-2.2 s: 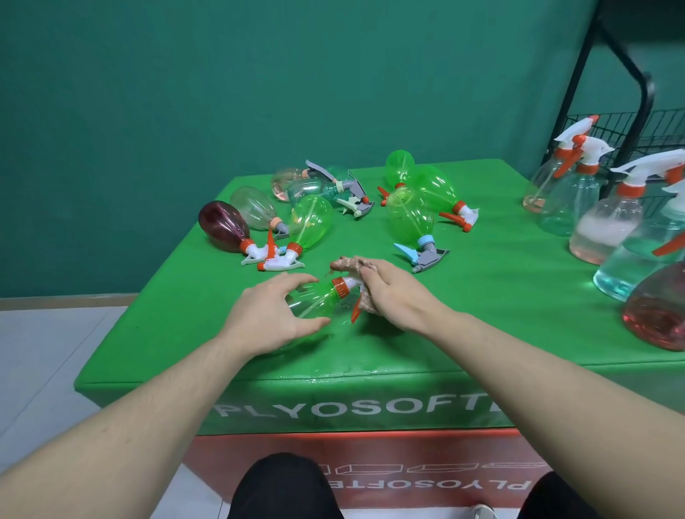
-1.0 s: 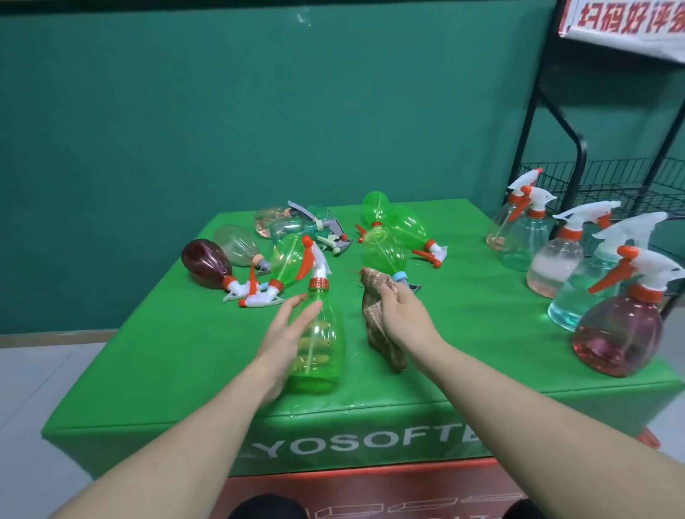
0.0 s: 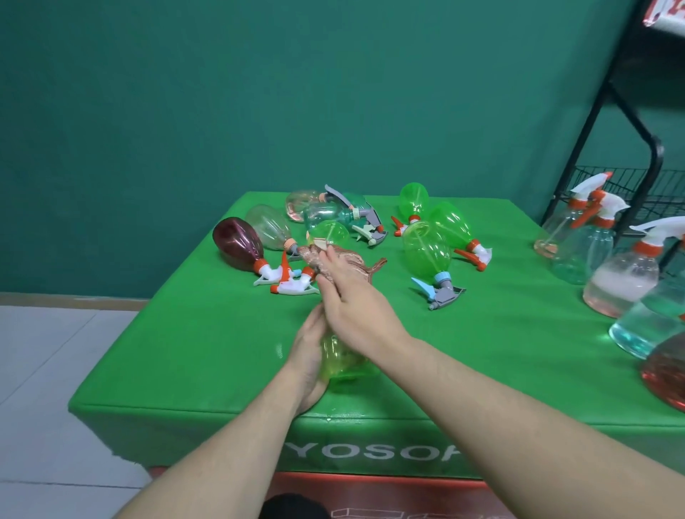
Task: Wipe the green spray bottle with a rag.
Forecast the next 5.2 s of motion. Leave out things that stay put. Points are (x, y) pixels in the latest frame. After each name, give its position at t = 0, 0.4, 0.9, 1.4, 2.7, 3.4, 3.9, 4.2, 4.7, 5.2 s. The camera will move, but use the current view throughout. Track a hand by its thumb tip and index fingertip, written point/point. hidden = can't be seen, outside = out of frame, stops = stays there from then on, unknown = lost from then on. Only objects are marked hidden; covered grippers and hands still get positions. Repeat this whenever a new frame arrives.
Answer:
green spray bottle with white and orange trigger: (342, 348) (349, 344) (350, 345) (355, 348) (356, 332) (357, 331) (358, 332) (356, 332) (340, 318) (353, 313)
brown striped rag: (340, 260) (343, 255) (328, 273) (334, 270) (398, 319) (390, 332) (393, 337) (374, 280) (347, 259) (365, 266)
left hand: (339, 305)/(351, 295) (352, 307)/(350, 297) (347, 307)/(361, 311) (350, 307)/(360, 311) (361, 317)/(348, 293) (360, 312)/(349, 291) (359, 315)/(352, 293) (355, 315)/(352, 294) (338, 296)/(345, 297) (345, 303)/(350, 289)
right hand: (319, 277)/(319, 249) (343, 271)/(346, 248) (333, 296)/(315, 274) (329, 288)/(319, 285) (410, 277)/(396, 299) (370, 266)/(352, 282) (371, 272)/(359, 293) (378, 281)/(366, 280) (355, 268)/(343, 247) (373, 275)/(366, 259)

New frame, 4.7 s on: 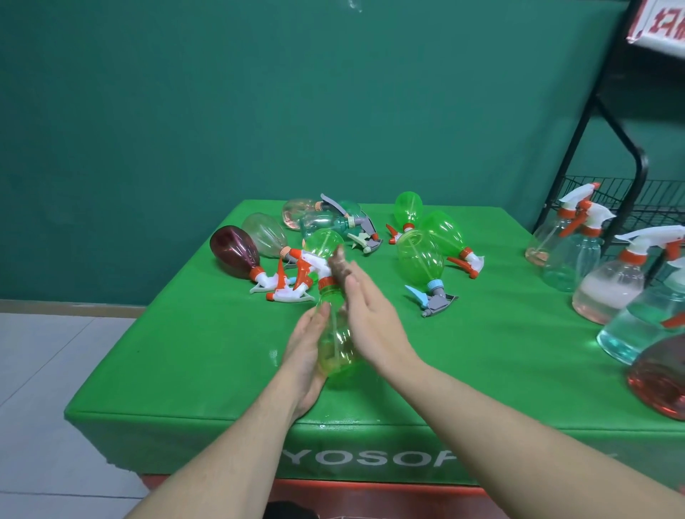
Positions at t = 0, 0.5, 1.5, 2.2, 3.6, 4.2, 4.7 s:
green spray bottle with white and orange trigger: (334, 325) (347, 321) (343, 328) (340, 310) (339, 312) (337, 312) (331, 322)
brown striped rag: (340, 268) (358, 274) (345, 271) (340, 314) (339, 332) (331, 312) (330, 294)
left hand: (332, 303)/(339, 305) (338, 311)/(344, 296) (345, 318)/(339, 297) (320, 300)/(338, 300) (330, 299)/(341, 310) (331, 303)/(352, 300) (327, 311)/(353, 310)
right hand: (348, 276)/(337, 256) (366, 283)/(359, 267) (351, 282)/(347, 271) (338, 339)/(328, 325) (334, 375)/(325, 345) (330, 322)/(326, 302) (330, 289)/(326, 280)

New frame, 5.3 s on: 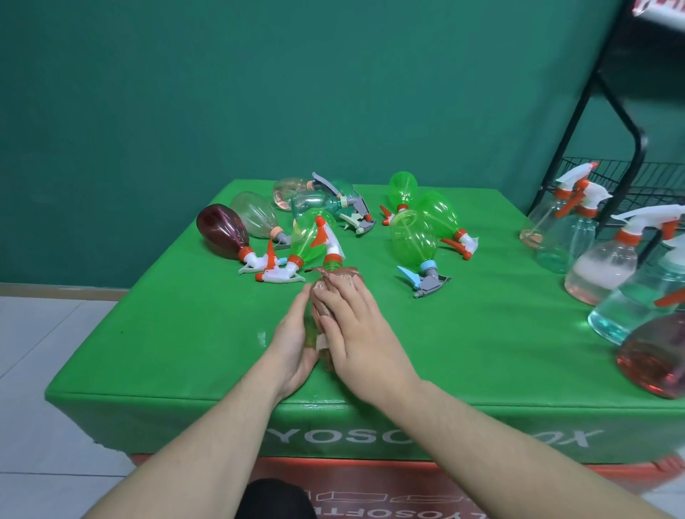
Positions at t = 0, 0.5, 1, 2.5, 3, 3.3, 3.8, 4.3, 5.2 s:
green spray bottle with white and orange trigger: (324, 300) (330, 287) (326, 295) (327, 291) (321, 304) (319, 306) (321, 291) (327, 291) (311, 311)
brown striped rag: (329, 289) (339, 300) (328, 282) (324, 288) (323, 257) (318, 283) (328, 297) (331, 301) (313, 278)
left hand: (315, 285)/(343, 289) (316, 284)/(326, 292) (321, 283)/(339, 280) (314, 285)/(338, 285) (318, 287)/(340, 287) (318, 283)/(340, 284) (309, 285)/(342, 294) (317, 288)/(340, 298) (308, 289)/(332, 282)
right hand: (328, 314)/(320, 288) (331, 340)/(322, 313) (328, 302)/(324, 273) (320, 320)/(309, 294) (322, 261)/(323, 242) (322, 285)/(319, 270) (322, 339)/(309, 308) (324, 334)/(314, 311) (314, 281)/(314, 262)

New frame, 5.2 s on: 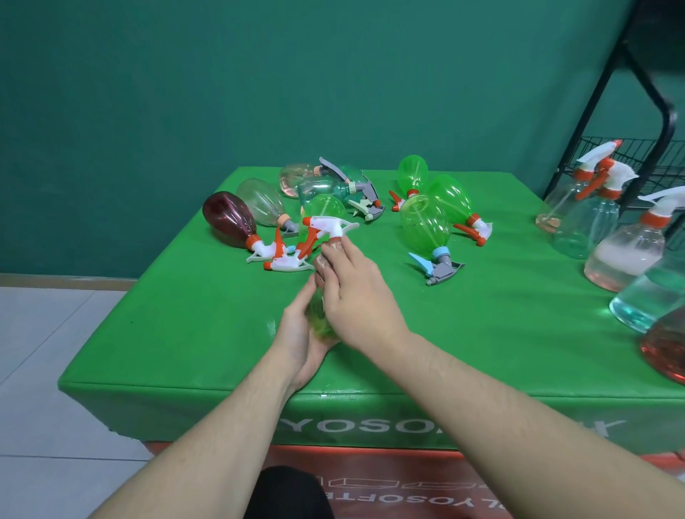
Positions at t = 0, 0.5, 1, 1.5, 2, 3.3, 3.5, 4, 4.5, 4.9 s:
green spray bottle with white and orange trigger: (322, 300) (321, 279) (329, 275) (331, 301) (325, 302) (331, 303) (327, 299) (330, 277) (331, 282) (323, 299)
brown striped rag: (323, 265) (330, 291) (336, 290) (334, 256) (343, 272) (338, 258) (340, 268) (335, 294) (338, 275) (330, 257)
left hand: (318, 277)/(342, 270) (316, 270)/(339, 281) (324, 275)/(344, 279) (335, 277)/(352, 281) (326, 282)/(353, 281) (333, 275)/(350, 275) (326, 279)/(349, 275) (319, 269)/(358, 287) (322, 282)/(349, 277) (315, 275)/(342, 271)
right hand: (325, 269)/(324, 249) (333, 329)/(315, 302) (338, 326)/(323, 299) (341, 261)/(329, 244) (341, 303)/(332, 269) (334, 267)/(329, 248) (336, 289)/(329, 262) (335, 345)/(314, 307) (325, 310)/(314, 278) (324, 262)/(327, 234)

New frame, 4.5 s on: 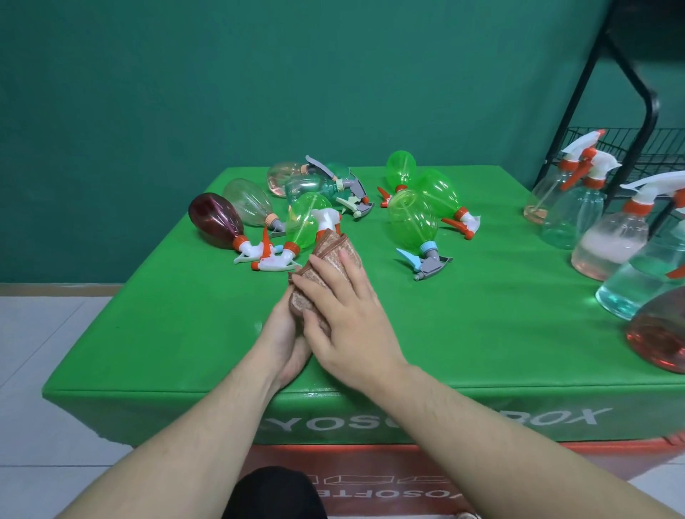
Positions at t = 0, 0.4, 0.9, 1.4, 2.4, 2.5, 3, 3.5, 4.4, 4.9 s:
green spray bottle with white and orange trigger: (317, 280) (309, 297) (306, 274) (313, 278) (302, 274) (305, 270) (321, 280) (363, 247) (464, 217) (535, 179)
brown striped rag: (321, 273) (313, 255) (313, 287) (312, 285) (313, 286) (312, 287) (328, 263) (383, 291) (499, 301) (533, 265)
left hand: (308, 281)/(334, 274) (300, 274)/(328, 268) (295, 267)/(337, 277) (297, 269)/(332, 275) (285, 266)/(334, 273) (292, 265)/(334, 275) (316, 270)/(343, 266) (375, 246)/(366, 248) (473, 239)/(414, 209) (540, 199)/(494, 174)
right hand: (309, 309)/(298, 277) (308, 260)/(310, 232) (311, 327)/(295, 291) (300, 319)/(293, 281) (309, 316)/(300, 280) (313, 321)/(299, 284) (324, 263)/(320, 237) (392, 241)/(371, 248) (511, 263)/(506, 257) (529, 248)/(533, 229)

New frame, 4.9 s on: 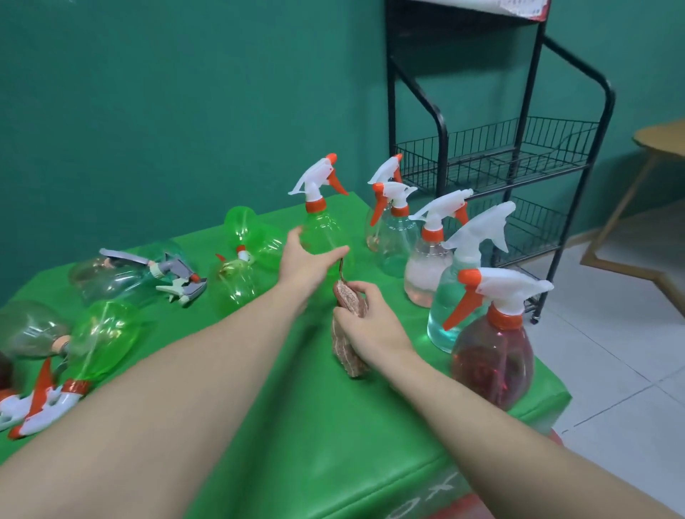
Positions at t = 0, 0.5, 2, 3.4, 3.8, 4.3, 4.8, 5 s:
green spray bottle with white and orange trigger: (322, 233) (341, 224) (338, 232) stops
brown striped rag: (348, 326) (340, 309) (289, 344) (227, 503) (210, 482) (195, 470) (181, 459) (183, 450)
green spray bottle with white and orange trigger: (272, 248) (272, 248) (208, 288) (125, 482) (109, 515) (121, 478) (117, 469) (125, 460)
left hand: (347, 245)/(303, 225) (363, 237)/(327, 223) (237, 310)/(250, 273) outside/(135, 420) outside/(115, 450) outside/(129, 424) (131, 506)/(119, 416) (138, 493)/(117, 410)
right hand: (336, 311)/(341, 285) (335, 296)/(335, 276) (279, 315)/(282, 298) (213, 451)/(206, 431) (201, 425)/(183, 453) (214, 410)/(176, 429) (215, 401)/(161, 417) (214, 404)/(164, 406)

